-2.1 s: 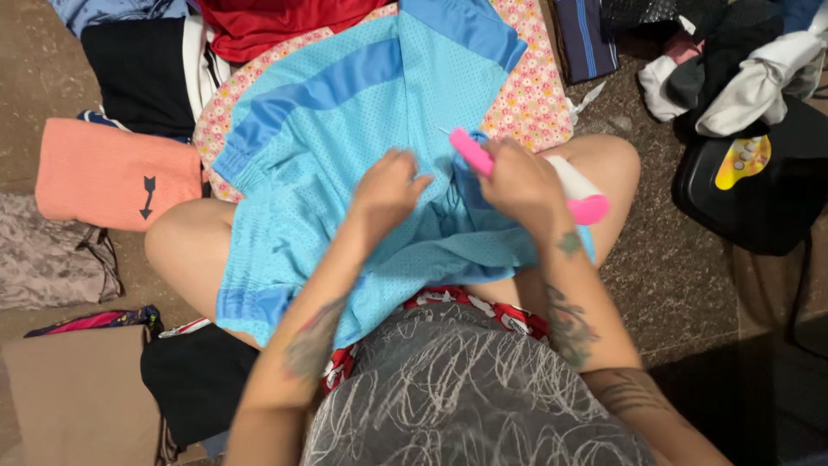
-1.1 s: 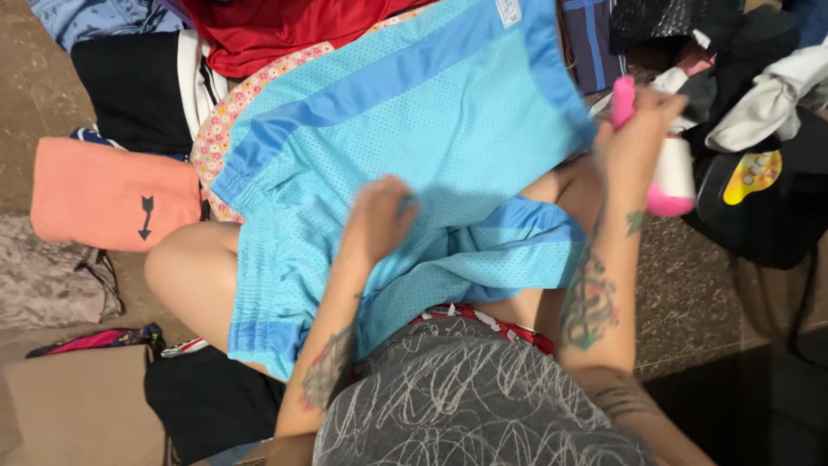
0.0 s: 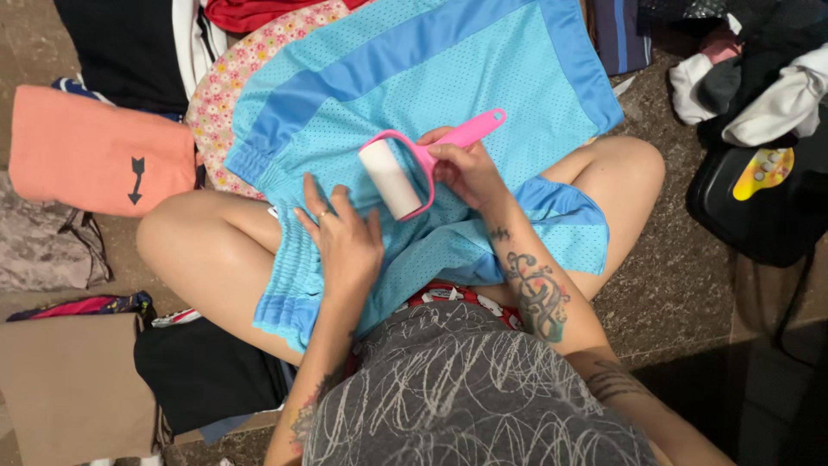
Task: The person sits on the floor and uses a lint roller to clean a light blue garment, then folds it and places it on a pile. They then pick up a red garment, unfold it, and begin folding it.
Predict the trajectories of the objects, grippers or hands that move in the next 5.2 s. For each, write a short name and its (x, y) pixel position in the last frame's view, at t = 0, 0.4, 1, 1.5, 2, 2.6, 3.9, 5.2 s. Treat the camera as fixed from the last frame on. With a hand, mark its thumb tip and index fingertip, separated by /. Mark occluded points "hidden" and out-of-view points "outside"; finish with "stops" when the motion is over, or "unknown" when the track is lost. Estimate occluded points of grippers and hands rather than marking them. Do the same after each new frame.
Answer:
light blue mesh shorts: (414, 162) (395, 172) (406, 167) (390, 165) (421, 168) (441, 169) (407, 184) (415, 204)
pink lint roller: (420, 162) (542, 111) (669, 91) (616, 83) (355, 153) (338, 150) (482, 110) (594, 167)
left hand: (376, 214)/(345, 188) (329, 215)/(288, 202) (418, 221)/(422, 209) (417, 238)/(421, 229) (293, 192)/(284, 189) (280, 189)/(271, 174) (416, 199)/(382, 156) (298, 148)/(275, 124)
right hand: (429, 150)/(417, 144) (533, 118)/(532, 106) (641, 93)/(645, 83) (598, 82)/(599, 77) (363, 157)/(359, 146) (342, 148)/(337, 134) (478, 108)/(474, 100) (539, 161)/(542, 153)

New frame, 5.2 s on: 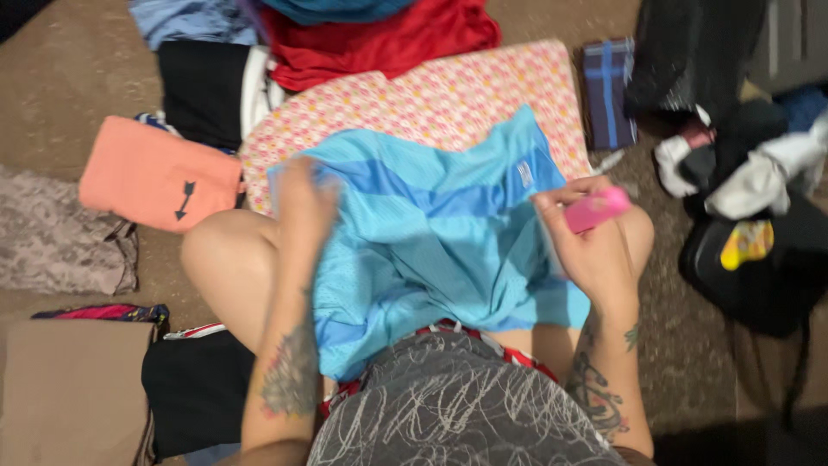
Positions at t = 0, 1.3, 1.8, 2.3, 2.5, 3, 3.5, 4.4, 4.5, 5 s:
light blue mesh shorts: (433, 239) (437, 236) (444, 250) (444, 243) (429, 259) (413, 256) (426, 78) (442, 122) (441, 121) (452, 127)
pink lint roller: (593, 214) (502, 171) (437, 186) (533, 163) (492, 222) (554, 251) (632, 135) (524, 167) (505, 170) (399, 197)
left hand: (333, 185)/(316, 164) (403, 175)/(386, 155) (400, 253)/(391, 240) (430, 282)/(418, 274) (425, 293)/(407, 263) (338, 281)/(339, 227) (310, 101)/(280, 95) (332, 149)/(301, 139) (330, 160)/(303, 150) (317, 174)/(301, 161)
right hand: (546, 205)/(547, 201) (501, 168)/(500, 160) (434, 188)/(426, 184) (505, 174)/(490, 160) (460, 232)/(455, 231) (517, 239)/(508, 224) (593, 107)/(622, 88) (524, 149)/(509, 151) (518, 152)/(506, 156) (413, 195)/(410, 185)

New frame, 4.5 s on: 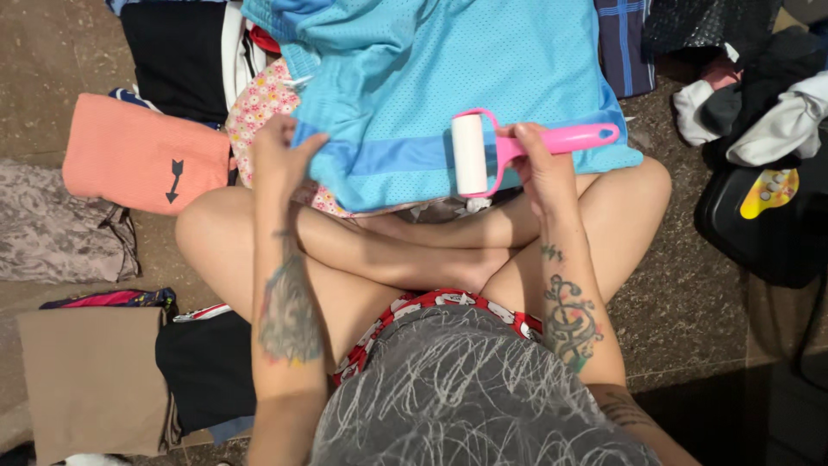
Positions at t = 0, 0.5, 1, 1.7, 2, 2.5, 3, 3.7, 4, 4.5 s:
light blue mesh shorts: (440, 91) (452, 98) (427, 91) (446, 83) (427, 89) (425, 88) (427, 92) (399, 83) (387, 102) (390, 99)
pink lint roller: (511, 148) (396, 178) (491, 122) (378, 126) (549, 81) (661, 200) (582, 185) (603, 165) (596, 214) (519, 161)
left hand: (319, 142)/(289, 131) (306, 159)/(287, 146) (323, 155)/(314, 123) (311, 176)/(302, 123) (296, 167)/(280, 114) (370, 190)/(391, 201) (398, 170)/(422, 178) (248, 181)/(251, 172) (341, 210)/(335, 207) (374, 169)/(372, 168)
right hand: (525, 127)/(512, 131) (412, 176)/(408, 164) (490, 113)/(488, 106) (387, 122)/(382, 115) (528, 78)/(530, 73) (702, 174)/(660, 167) (617, 158)/(587, 140) (618, 146)/(598, 98) (589, 190)/(577, 183) (504, 165)/(513, 152)

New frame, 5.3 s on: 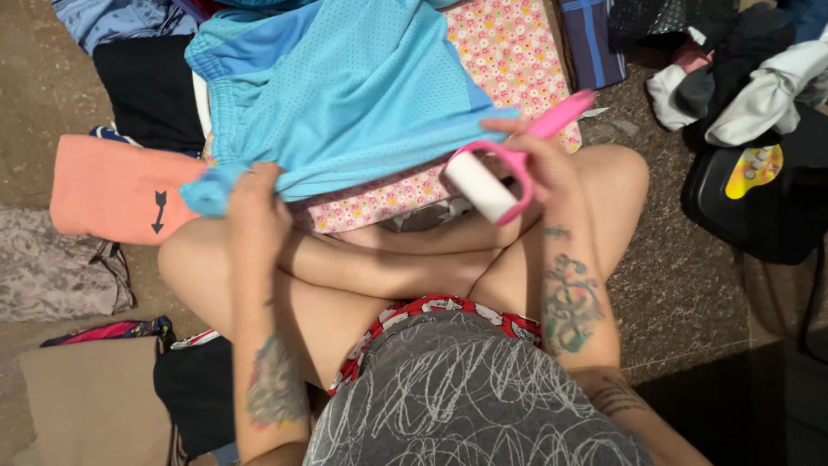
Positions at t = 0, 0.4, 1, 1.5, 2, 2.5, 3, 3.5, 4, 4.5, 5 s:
light blue mesh shorts: (343, 97) (336, 146) (336, 146) (359, 153) (364, 146) (356, 145) (361, 146) (362, 145) (354, 143) (352, 139) (367, 190)
pink lint roller: (511, 160) (550, 212) (476, 170) (557, 166) (464, 145) (515, 131) (621, 130) (454, 133) (598, 122) (460, 216) (506, 219)
left hand: (273, 198)/(282, 174) (353, 251)/(331, 241) (436, 264)/(439, 254) (454, 287)/(456, 277) (415, 215)/(363, 126) (410, 227)/(357, 130) (407, 226)/(354, 129) (408, 236)/(366, 147) (379, 279)/(350, 207) (322, 241)/(319, 227) (362, 306)/(356, 280)
right hand: (508, 149)/(489, 130) (538, 191)/(518, 177) (481, 147)/(455, 125) (560, 148)/(551, 115) (472, 134)/(467, 130) (504, 124)/(505, 117) (611, 117)/(611, 110) (469, 123)/(468, 113) (622, 106)/(606, 102) (422, 232)/(403, 186) (448, 238)/(456, 228)

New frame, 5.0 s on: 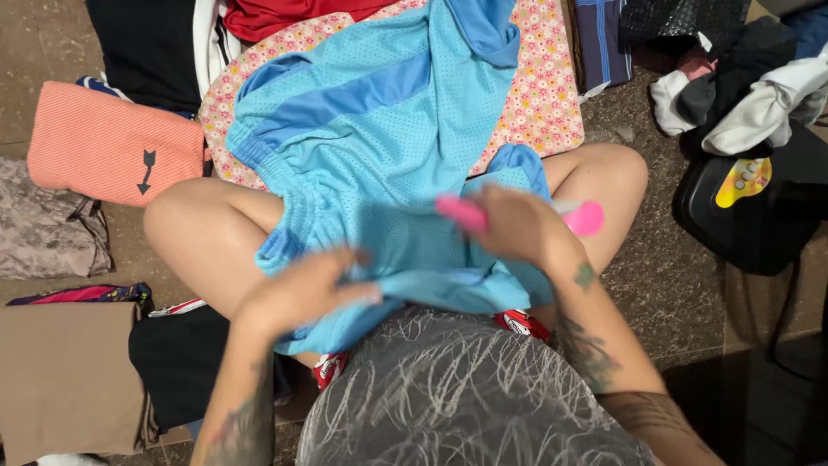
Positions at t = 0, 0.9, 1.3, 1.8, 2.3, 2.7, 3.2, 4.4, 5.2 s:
light blue mesh shorts: (388, 175) (401, 203) (424, 200) (421, 221) (427, 223) (458, 235) (409, 168) (417, 163) (406, 157)
pink lint roller: (524, 216) (520, 132) (615, 160) (577, 141) (651, 149) (786, 221) (588, 148) (423, 137) (657, 131)
left hand: (373, 293)/(367, 266) (346, 130)/(320, 90) (336, 153)/(307, 120) (343, 184)/(296, 130) (325, 220)/(265, 147) (270, 228)/(261, 199) (305, 189)/(266, 156) (300, 197)/(299, 186) (386, 202)/(386, 186)
right hand: (464, 231)/(472, 222) (473, 106)/(493, 60) (588, 135)/(595, 156) (532, 114)/(565, 60) (615, 122)/(617, 110) (777, 168)/(786, 161) (618, 105)/(579, 112) (418, 140)/(414, 127) (654, 122)/(659, 116)

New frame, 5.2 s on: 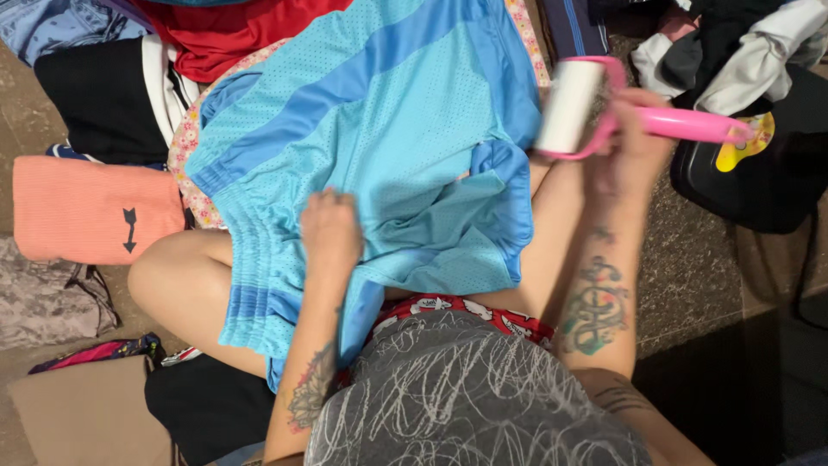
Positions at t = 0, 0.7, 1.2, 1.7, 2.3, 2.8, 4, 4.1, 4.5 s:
light blue mesh shorts: (369, 175) (373, 173) (371, 198) (333, 216) (312, 233) (293, 256) (343, 239) (341, 237) (353, 252)
pink lint roller: (615, 116) (608, 105) (446, 119) (476, 106) (274, 207) (487, 86) (428, 156) (458, 147) (350, 174)
left hand: (356, 222)/(354, 207) (407, 221)/(411, 210) (270, 176)/(231, 166) (210, 252)/(182, 231) (224, 331)/(155, 291) (188, 370)/(121, 333) (347, 234)/(336, 230) (316, 190)/(302, 184) (323, 211)/(306, 206)
right hand: (609, 108)/(614, 100) (616, 93)/(618, 84) (471, 109)/(466, 102) (501, 98)/(498, 88) (296, 189)/(287, 185) (480, 69)/(481, 61) (434, 144)/(430, 142) (475, 134)/(470, 134) (354, 170)/(348, 165)

